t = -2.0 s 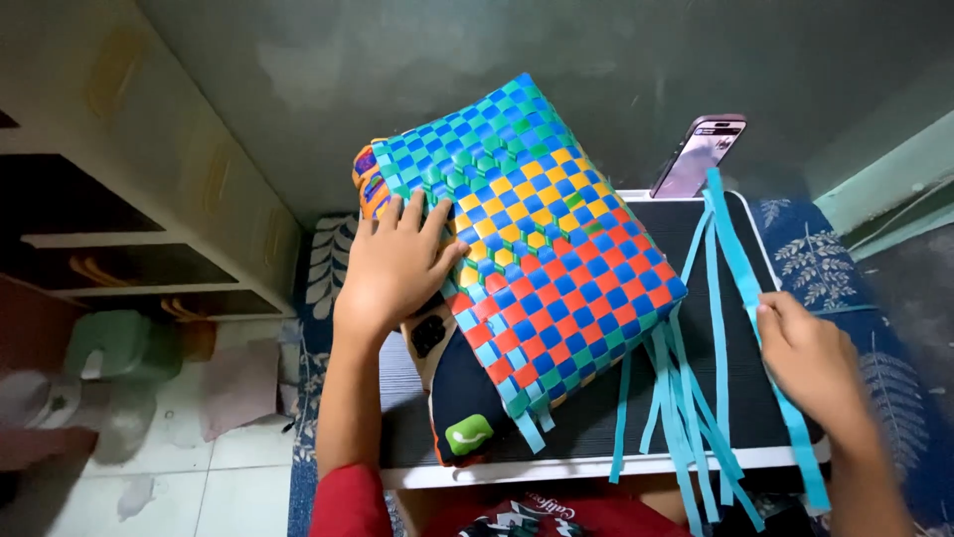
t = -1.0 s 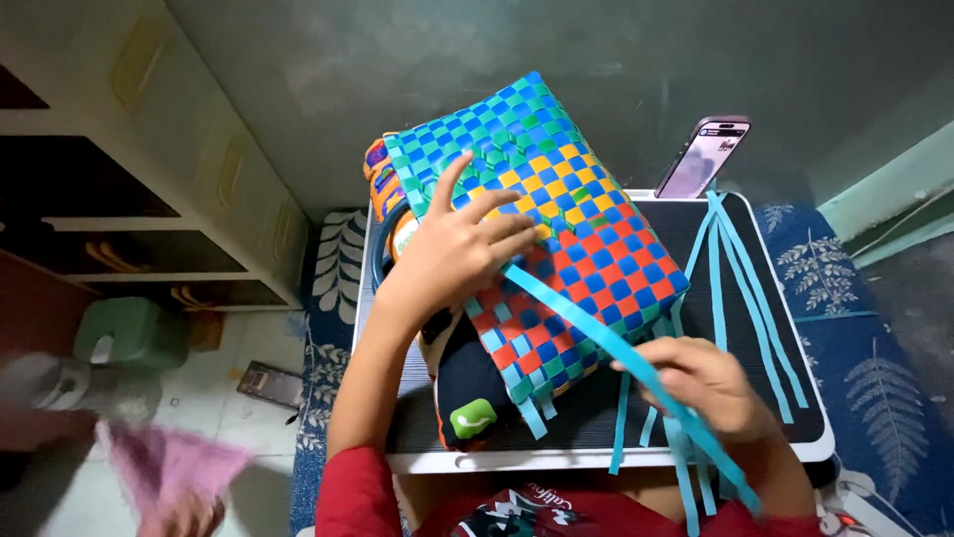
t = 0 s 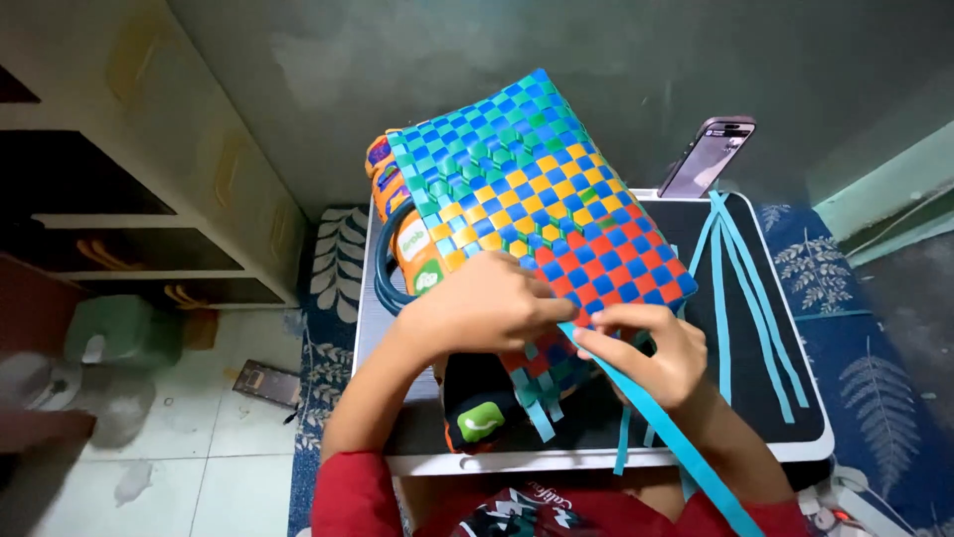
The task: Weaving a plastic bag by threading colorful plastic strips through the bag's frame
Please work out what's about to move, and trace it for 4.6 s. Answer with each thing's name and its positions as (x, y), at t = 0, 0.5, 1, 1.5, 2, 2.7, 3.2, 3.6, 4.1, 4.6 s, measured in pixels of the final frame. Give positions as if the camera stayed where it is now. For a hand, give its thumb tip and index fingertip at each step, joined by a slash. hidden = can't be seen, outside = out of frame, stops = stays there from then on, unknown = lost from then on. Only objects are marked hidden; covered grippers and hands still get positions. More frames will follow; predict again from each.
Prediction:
light blue plastic strip: (665, 425) (637, 445) (627, 447) (640, 461) (632, 467) (621, 464) (636, 465) (638, 478) stops
left hand: (545, 315)/(552, 314) (502, 258)/(488, 214) (500, 320)/(502, 220) (501, 304)/(500, 225) (496, 303)/(499, 226) (498, 306)/(501, 226) (502, 320)/(502, 228) (495, 311)/(495, 235) stops
right hand: (587, 353)/(574, 339) (579, 376)/(565, 367) (577, 371)/(567, 364) (586, 388)/(583, 390) (586, 393)/(577, 394) (583, 393)/(574, 395) (584, 387)/(565, 381) (565, 353)/(546, 336) (577, 333)/(572, 347) (546, 354)/(566, 330)

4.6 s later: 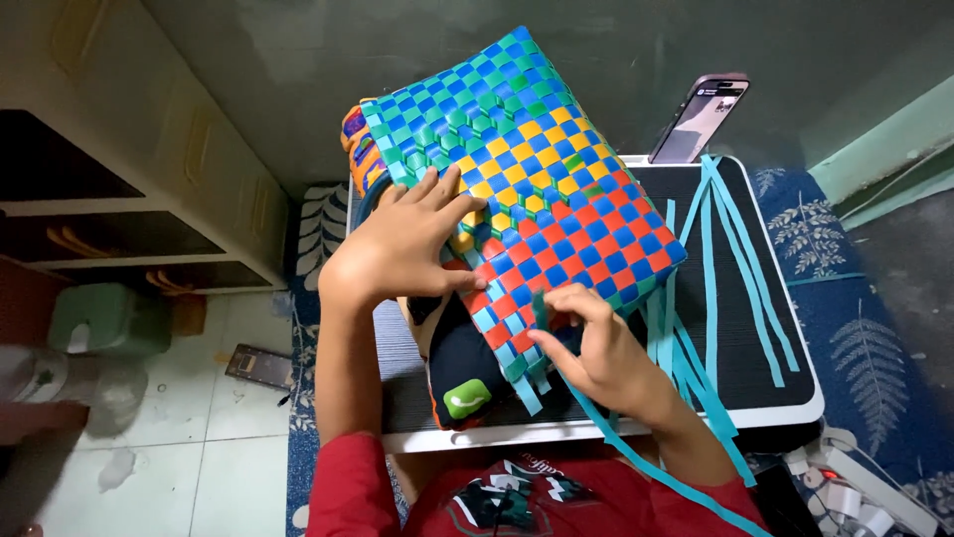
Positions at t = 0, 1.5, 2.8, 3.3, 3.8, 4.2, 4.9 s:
light blue plastic strip: (626, 452) (646, 477) (639, 487) (640, 480) (632, 464) (616, 456) (605, 440)
right hand: (535, 333)/(555, 308) (540, 334)/(528, 309) (544, 339)/(541, 329) (537, 332)/(532, 335) (536, 321)/(525, 279) (505, 276)/(515, 287) (527, 303)/(517, 283)

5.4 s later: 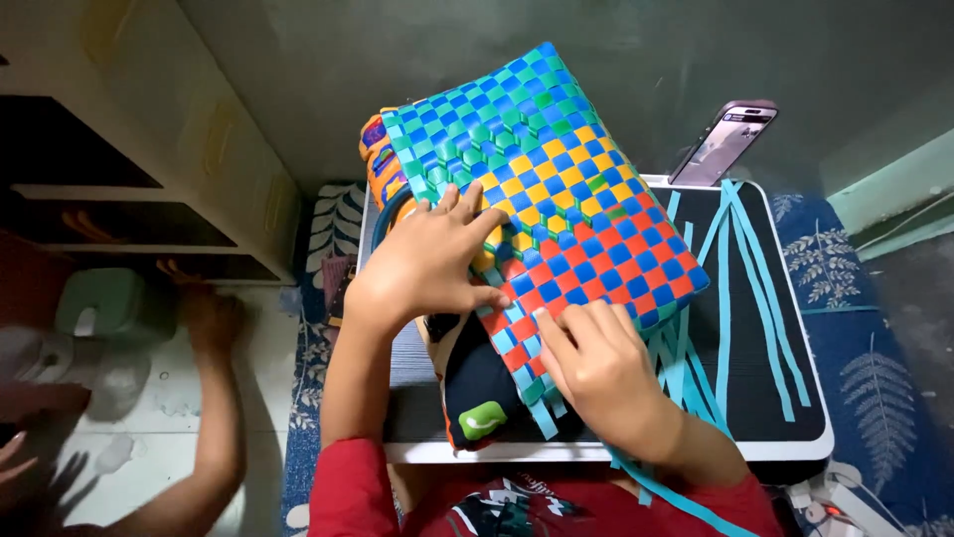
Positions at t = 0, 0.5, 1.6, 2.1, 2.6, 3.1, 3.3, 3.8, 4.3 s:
light blue plastic strip: (634, 473) (621, 459) (611, 449) (602, 441) (596, 430) (595, 433) (601, 440) (598, 435) (599, 429)
right hand: (544, 336)/(538, 314) (541, 326)/(540, 299) (527, 313)/(519, 280) (504, 252)/(509, 247) (508, 278)/(518, 261) (514, 286)/(514, 251) (526, 299)/(515, 276) (526, 296)/(521, 291) (517, 294)/(515, 268)

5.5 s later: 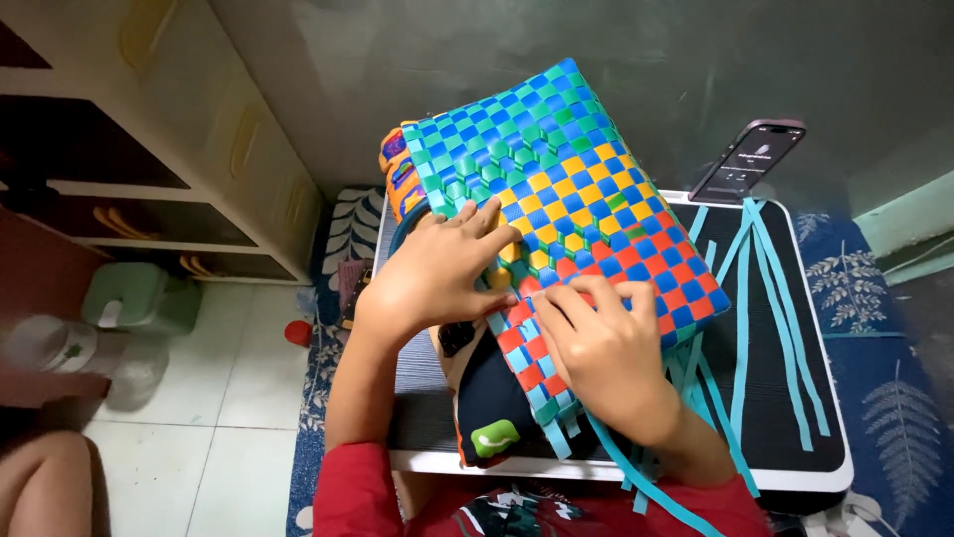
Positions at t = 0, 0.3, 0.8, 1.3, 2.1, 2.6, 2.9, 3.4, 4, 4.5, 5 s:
light blue plastic strip: (610, 445) (612, 444) (605, 433) (601, 426) (599, 418) (599, 417) (599, 418) (598, 417) (596, 418) (591, 413) (585, 411)
left hand: (514, 302)/(517, 234) (508, 302)/(516, 235) (513, 299)/(508, 235) (496, 289)/(487, 236) (485, 293)/(501, 206) (486, 292)/(496, 213) (486, 293)/(494, 216) (483, 273)/(489, 218) (483, 257)/(484, 226) stops
right hand: (539, 307)/(534, 302) (538, 311)/(537, 310) (532, 296)/(523, 273) (545, 259)/(522, 251) (514, 272)/(528, 268) (506, 260)/(519, 258) (502, 224)/(514, 224) (511, 257)/(521, 218) (514, 273)/(513, 230) (521, 284)/(516, 273) (516, 281)/(514, 274)

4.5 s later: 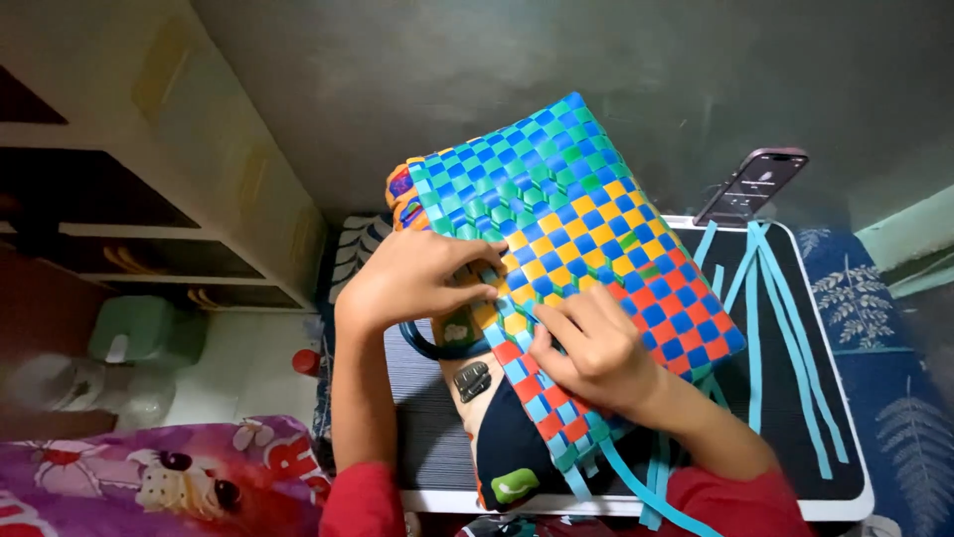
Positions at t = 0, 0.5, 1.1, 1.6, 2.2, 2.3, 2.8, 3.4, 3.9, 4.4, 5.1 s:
left hand: (493, 291)/(493, 264) (494, 294)/(493, 268) (491, 291)/(495, 258) (494, 293)/(497, 261) (497, 297)/(499, 265) (498, 297)/(500, 266) (501, 295)/(498, 271) (525, 281)/(504, 264) (501, 289)/(513, 274) (499, 256)/(518, 236) (510, 252)/(496, 271)
right hand: (537, 323)/(531, 312) (531, 320)/(529, 312) (530, 316)/(535, 312) (529, 314)/(535, 317) (534, 313)/(543, 320) (533, 313)/(541, 323) (524, 317)/(535, 318) (545, 271)/(547, 261) (503, 204)/(500, 191) (511, 218)/(505, 211) (519, 264)/(515, 267)

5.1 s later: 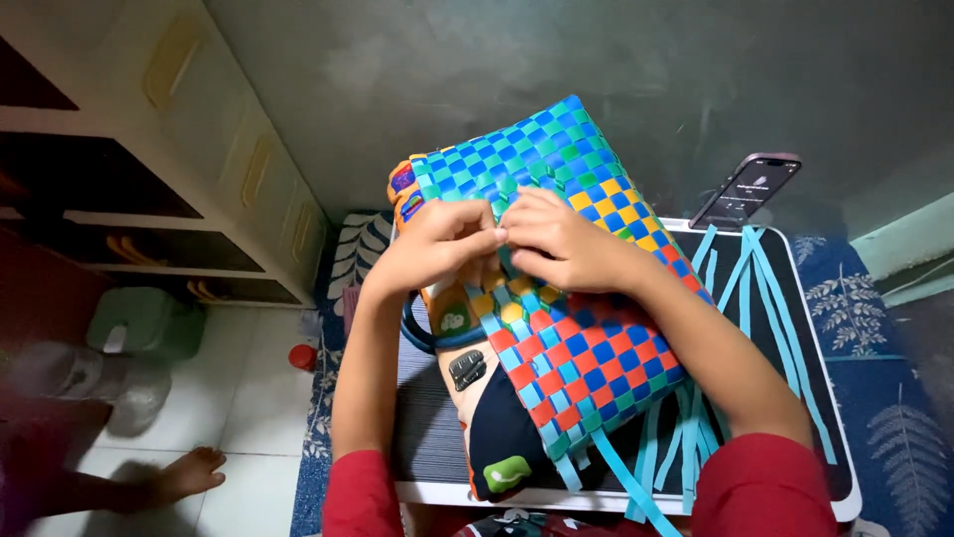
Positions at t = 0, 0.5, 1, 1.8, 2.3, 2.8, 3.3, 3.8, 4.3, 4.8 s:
left hand: (505, 237)/(491, 256) (482, 197)/(462, 197) (478, 191)/(467, 171) (425, 199)/(422, 200) (437, 211)/(436, 209) (440, 209)/(435, 205) (445, 211)/(435, 207) (453, 220)/(440, 213) (458, 223)/(441, 210) (468, 228)/(454, 196)
right hand: (514, 253)/(509, 255) (503, 263)/(512, 224) (512, 259)/(497, 228) (511, 271)/(512, 263) (506, 269)/(517, 267) (507, 270)/(516, 268) (501, 271)/(510, 275) (497, 264)/(513, 268) (498, 261)/(513, 262) (497, 266)/(507, 273)

